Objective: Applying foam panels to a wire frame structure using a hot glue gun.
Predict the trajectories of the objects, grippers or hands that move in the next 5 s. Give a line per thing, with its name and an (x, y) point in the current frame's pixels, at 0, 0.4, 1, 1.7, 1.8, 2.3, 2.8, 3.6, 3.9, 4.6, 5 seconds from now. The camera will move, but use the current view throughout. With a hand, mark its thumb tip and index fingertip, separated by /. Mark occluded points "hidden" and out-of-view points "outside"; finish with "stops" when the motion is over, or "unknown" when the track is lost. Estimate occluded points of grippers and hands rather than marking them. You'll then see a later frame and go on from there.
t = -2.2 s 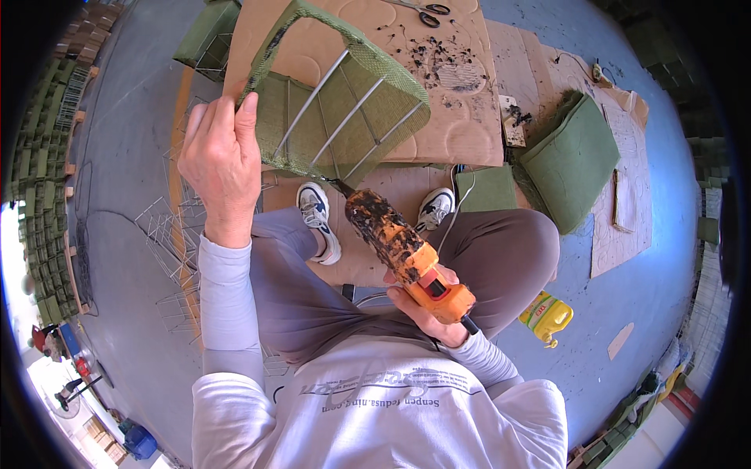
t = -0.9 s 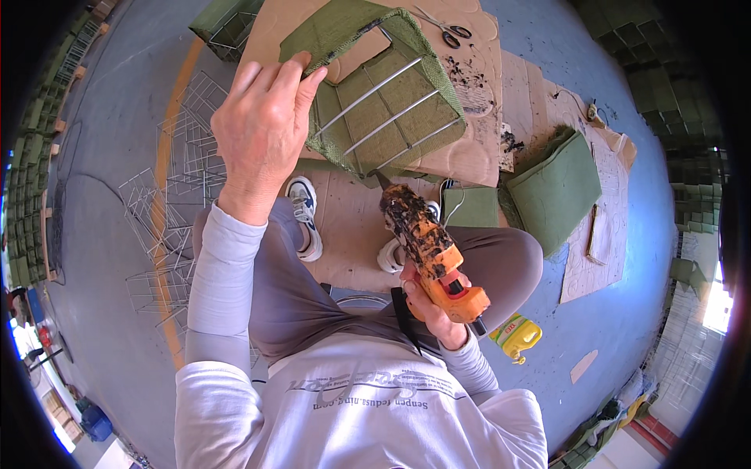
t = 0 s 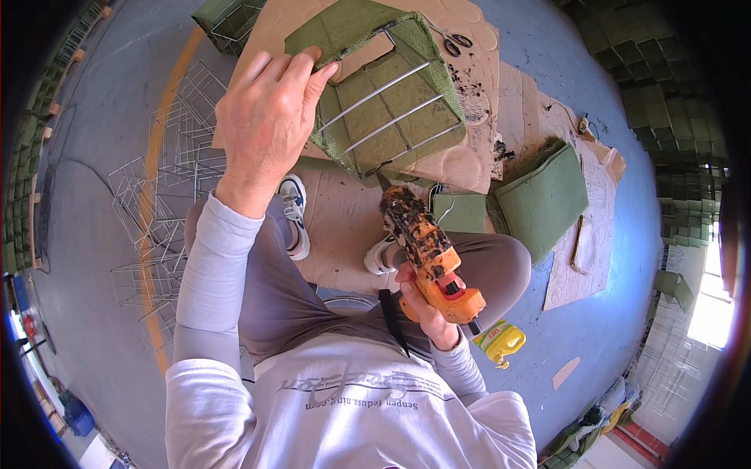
green fabric-covered wire basket: (375, 89) (376, 88) (378, 91) (378, 89) (379, 89) (381, 89) (382, 91) (414, 106) (417, 104) stops
orange hot glue gun: (429, 251) (453, 242) (459, 241) (466, 239) (463, 241) (469, 238) (477, 237) (479, 241) (489, 240) (494, 237) (496, 236)
left hand: (334, 69)/(312, 64) (337, 69)/(312, 63) (347, 75)/(323, 66) (349, 76)/(325, 65) (348, 75)/(325, 64) (350, 76)/(328, 63) (355, 72)/(334, 59) (409, 66)/(390, 57) (418, 67)/(381, 64) (420, 64)/(383, 63) (426, 57)/(388, 57)
right hand: (399, 283)/(403, 276) (416, 271)/(420, 264) (424, 270)/(429, 264) (429, 267)/(435, 262) (427, 269)/(433, 262) (433, 265)/(441, 256) (441, 263)/(449, 252) (447, 267)/(456, 256) (454, 264)/(463, 252) (460, 261)/(469, 249) (464, 258)/(472, 246)

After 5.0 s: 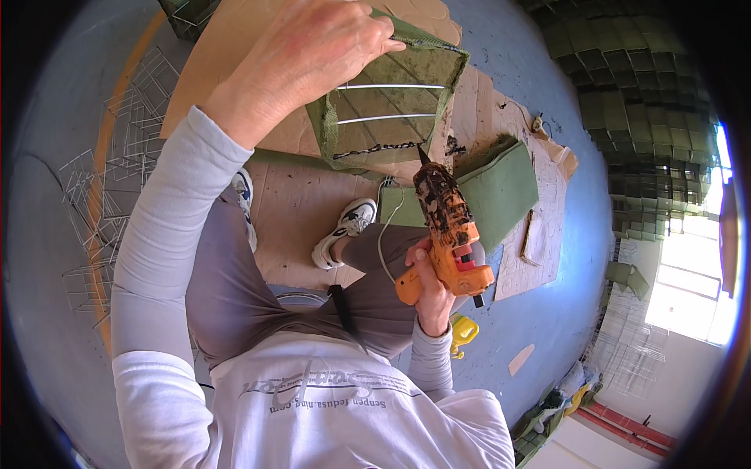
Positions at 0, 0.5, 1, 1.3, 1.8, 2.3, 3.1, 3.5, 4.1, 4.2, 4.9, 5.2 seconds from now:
green fabric-covered wire basket: (381, 90) (388, 92) (388, 93) (393, 89) (397, 89) (395, 92) (393, 99) (396, 98) (395, 94) (395, 94) (395, 88) (395, 86)
orange hot glue gun: (449, 230) (458, 228) (456, 226) (471, 222) (479, 215) (474, 220) (462, 226) (465, 229) (465, 226) (469, 224) (485, 211) (490, 207)
left hand: (391, 47)/(351, 45) (404, 51)/(366, 43) (411, 57)/(375, 45) (430, 57)/(399, 45) (436, 54)/(410, 43) (434, 57)/(410, 44) (433, 64)/(410, 53) (436, 63)/(415, 50) (438, 60)/(418, 48) (440, 58)/(419, 46) (436, 50)/(414, 38) (433, 48)/(413, 35)
right hand: (417, 251)/(425, 240) (425, 247)/(433, 237) (426, 248)/(434, 240) (435, 243)/(443, 236) (444, 236)/(452, 227) (444, 242)/(450, 230) (431, 248)/(439, 239) (435, 251)/(444, 242) (436, 247)/(443, 238) (438, 246)/(445, 238) (452, 231)/(461, 221) (455, 226)/(465, 216)

